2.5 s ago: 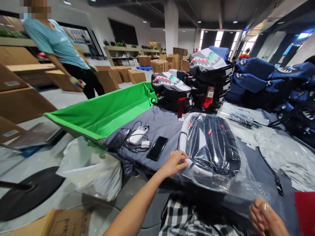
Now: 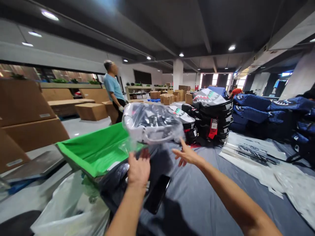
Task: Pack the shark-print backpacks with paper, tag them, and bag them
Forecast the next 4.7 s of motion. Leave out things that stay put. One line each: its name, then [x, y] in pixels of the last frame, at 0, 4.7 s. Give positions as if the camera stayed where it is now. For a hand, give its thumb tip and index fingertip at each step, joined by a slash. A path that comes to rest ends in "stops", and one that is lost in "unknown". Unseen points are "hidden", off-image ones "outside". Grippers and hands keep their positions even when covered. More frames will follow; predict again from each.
backpack in clear plastic bag: [154, 123] [145, 158]
grey and white shark-print backpack: [185, 119] [257, 217]
left hand: [142, 156]/[145, 151] outside
right hand: [175, 156]/[175, 146] outside

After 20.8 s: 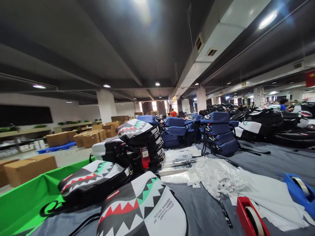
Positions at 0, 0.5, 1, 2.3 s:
grey and white shark-print backpack: [143, 211] [143, 211] [143, 232] [132, 226]

